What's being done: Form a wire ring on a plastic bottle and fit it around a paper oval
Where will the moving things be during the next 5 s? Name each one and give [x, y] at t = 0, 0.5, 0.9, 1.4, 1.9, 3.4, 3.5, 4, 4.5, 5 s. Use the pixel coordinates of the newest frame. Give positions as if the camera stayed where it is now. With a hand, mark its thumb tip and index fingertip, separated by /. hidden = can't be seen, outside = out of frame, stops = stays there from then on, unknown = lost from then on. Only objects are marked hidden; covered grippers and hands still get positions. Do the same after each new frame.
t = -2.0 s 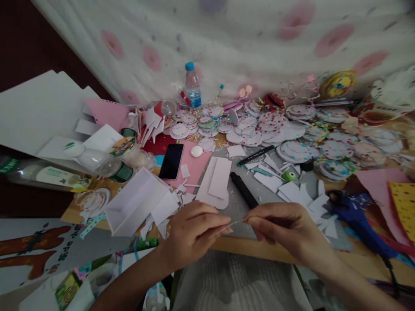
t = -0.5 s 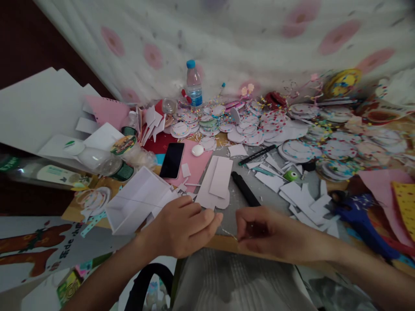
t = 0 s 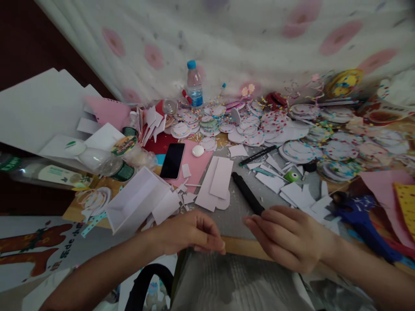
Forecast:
thin silver wire: [235, 238] [226, 232] [227, 231] [228, 227] [250, 237] [249, 232] [240, 225] [220, 218] [229, 223] [243, 221]
left hand: [226, 245]/[218, 252] [213, 240]/[215, 228] [215, 248]/[221, 230] [213, 232]/[218, 225] [233, 250]/[223, 259] [228, 249]/[215, 260] [221, 232]/[214, 242] [210, 229]/[212, 217] [208, 216]/[210, 225] [222, 231]/[215, 236]
right hand: [258, 230]/[253, 235] [243, 226]/[245, 247] [244, 233]/[249, 245] [245, 235]/[257, 240] [272, 218]/[272, 238] [274, 221]/[274, 246] [267, 221]/[264, 230] [242, 228]/[252, 230] [248, 224]/[257, 232] [263, 216]/[275, 225]

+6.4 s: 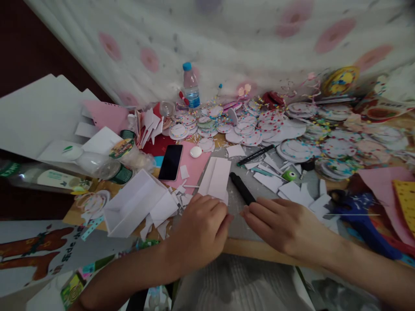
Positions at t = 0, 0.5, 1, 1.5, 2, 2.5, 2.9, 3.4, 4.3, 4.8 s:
thin silver wire: [237, 215] [238, 215] [233, 214] [231, 216] [231, 219] [235, 230] [238, 235] [237, 227] [241, 224] [232, 212]
left hand: [227, 215]/[226, 224] [230, 215]/[228, 223] [215, 216]/[228, 216] [212, 224]/[229, 229] [209, 224]/[223, 232] [211, 230]/[219, 238] [226, 232]/[227, 226] [215, 229]/[225, 233] [230, 223]/[229, 224] [211, 209]/[206, 209]
right hand: [254, 218]/[253, 226] [253, 219]/[252, 227] [242, 216]/[240, 222] [247, 219]/[239, 229] [249, 223]/[238, 228] [241, 230]/[255, 237] [242, 233]/[256, 233] [254, 238]/[260, 247] [255, 228]/[249, 234] [265, 218]/[254, 219]

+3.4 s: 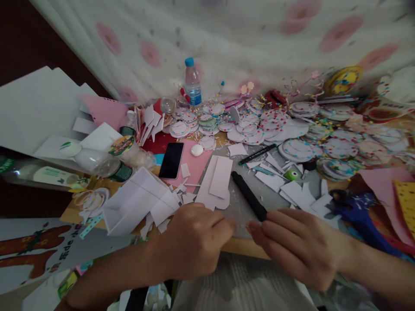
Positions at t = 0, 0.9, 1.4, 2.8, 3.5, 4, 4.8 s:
thin silver wire: [242, 226] [246, 224] [236, 211] [228, 214] [282, 245] [304, 245] [346, 246]
clear plastic bottle with green label and white cap: [101, 163] [101, 163] [101, 163] [101, 163] [95, 164] [132, 176] [229, 208]
black utility knife: [249, 195] [249, 195] [249, 195] [249, 195] [249, 195] [250, 187] [257, 182]
left hand: [220, 229]/[230, 233] [235, 223]/[234, 223] [214, 208]/[209, 209] [220, 213]/[219, 212] [115, 166]/[79, 161] unknown
right hand: [261, 238]/[266, 247] [261, 228]/[255, 234] [270, 218]/[258, 219] [248, 225]/[241, 236] [304, 262]/[278, 255] [267, 213]/[250, 210] [363, 260]/[340, 254]

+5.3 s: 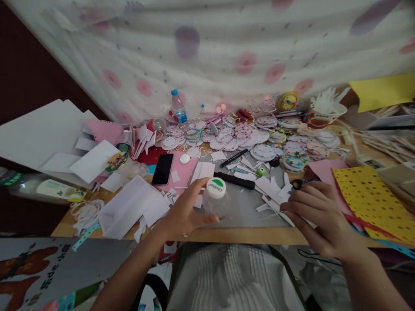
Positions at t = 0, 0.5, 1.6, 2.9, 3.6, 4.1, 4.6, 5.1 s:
thin silver wire: [281, 207] [270, 205] [239, 180] [224, 166] [220, 178] [219, 198] [235, 212] [221, 179]
clear plastic bottle with green label and white cap: [216, 200] [216, 203] [214, 179] [204, 171] [199, 184] [197, 196] [207, 200] [215, 203]
left hand: [218, 221]/[211, 183] [178, 266]/[189, 244] [198, 173]/[222, 184] [192, 161]/[217, 172] [184, 170]/[211, 179] [182, 188]/[209, 195] unknown
right hand: [289, 211]/[282, 214] [281, 205]/[275, 209] [256, 168]/[250, 166] [234, 160]/[232, 163] [242, 165]/[235, 171] [239, 175]/[234, 180] [245, 194]/[239, 203] [220, 172]/[220, 181]

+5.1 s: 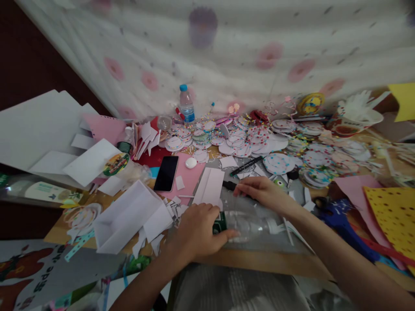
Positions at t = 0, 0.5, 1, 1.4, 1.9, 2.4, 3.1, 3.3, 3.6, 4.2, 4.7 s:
thin silver wire: [237, 195] [234, 194] [239, 201] [255, 201] [257, 206] [260, 210] [257, 204] [254, 203] [250, 203] [241, 202] [235, 201]
clear plastic bottle with green label and white cap: [230, 226] [226, 212] [224, 212] [225, 216] stops
left hand: [236, 232]/[224, 220] [237, 213]/[220, 208] [238, 212]/[220, 210] [241, 219]/[222, 212] [238, 225]/[233, 212] [233, 226]/[236, 217] [231, 223]/[236, 218] [231, 222]/[235, 219] [231, 223]/[236, 218] [234, 223]/[235, 213] [235, 224]/[236, 210]
right hand: [236, 187]/[235, 197] [233, 186]/[231, 195] [233, 201]/[239, 198] [233, 205]/[243, 200] [232, 206]/[242, 202] [233, 208]/[243, 204] [232, 205]/[242, 203] [233, 205]/[241, 202] [233, 204]/[241, 203] [233, 201]/[240, 199] [234, 200]/[239, 198]

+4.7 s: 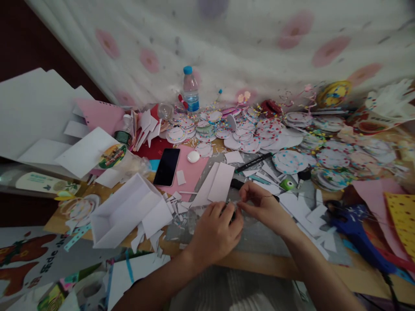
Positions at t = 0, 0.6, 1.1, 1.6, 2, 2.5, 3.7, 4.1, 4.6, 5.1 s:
thin silver wire: [240, 202] [238, 203] [243, 201] [242, 203] [241, 205] [240, 204] [242, 220] [243, 221] [242, 217] [237, 203]
clear plastic bottle with green label and white cap: [225, 217] [225, 218] [224, 217] [222, 217] [221, 216] [221, 215] [225, 211] [225, 212] [226, 209] [222, 198]
left hand: [239, 226]/[240, 212] [238, 226]/[240, 209] [241, 227]/[242, 206] [241, 226]/[242, 206] [240, 225]/[241, 205] [240, 222]/[241, 203] [241, 221]/[242, 199] [240, 221]/[241, 199] [233, 211]/[240, 195] [231, 206]/[231, 182]
right hand: [239, 202]/[245, 200] [237, 201]/[243, 199] [251, 189]/[244, 195] [251, 194]/[245, 198] [254, 205]/[245, 204] [250, 216]/[244, 207] [258, 239]/[247, 222] [255, 239]/[242, 225] [257, 241]/[243, 223] [268, 230]/[252, 216]

